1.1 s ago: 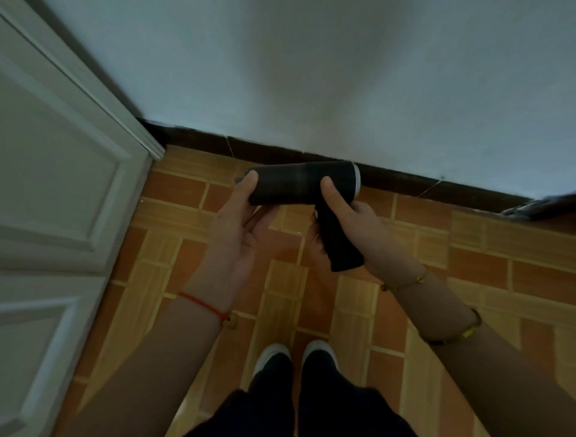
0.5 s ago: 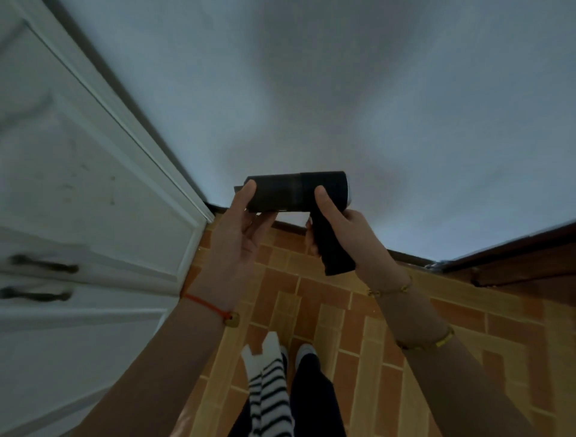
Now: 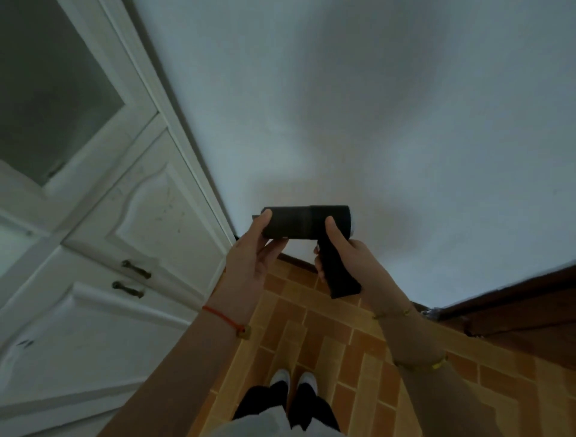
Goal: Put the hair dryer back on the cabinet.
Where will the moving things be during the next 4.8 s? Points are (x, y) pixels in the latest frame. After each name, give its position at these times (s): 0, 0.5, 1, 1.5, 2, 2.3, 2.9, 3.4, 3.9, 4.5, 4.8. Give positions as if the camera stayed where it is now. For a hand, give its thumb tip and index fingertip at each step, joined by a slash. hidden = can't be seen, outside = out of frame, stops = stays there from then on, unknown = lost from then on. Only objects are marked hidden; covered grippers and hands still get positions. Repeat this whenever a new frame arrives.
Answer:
black hair dryer: (313, 225) (301, 243) (230, 268) (30, 319) outside outside outside outside outside outside outside
left hand: (274, 218)/(275, 216) (251, 238)/(255, 237) (165, 281)/(179, 275) outside outside outside outside outside outside outside outside
right hand: (321, 224)/(313, 255) (313, 258)/(305, 272) (253, 287)/(248, 294) (60, 324)/(73, 329) outside outside outside outside outside outside outside

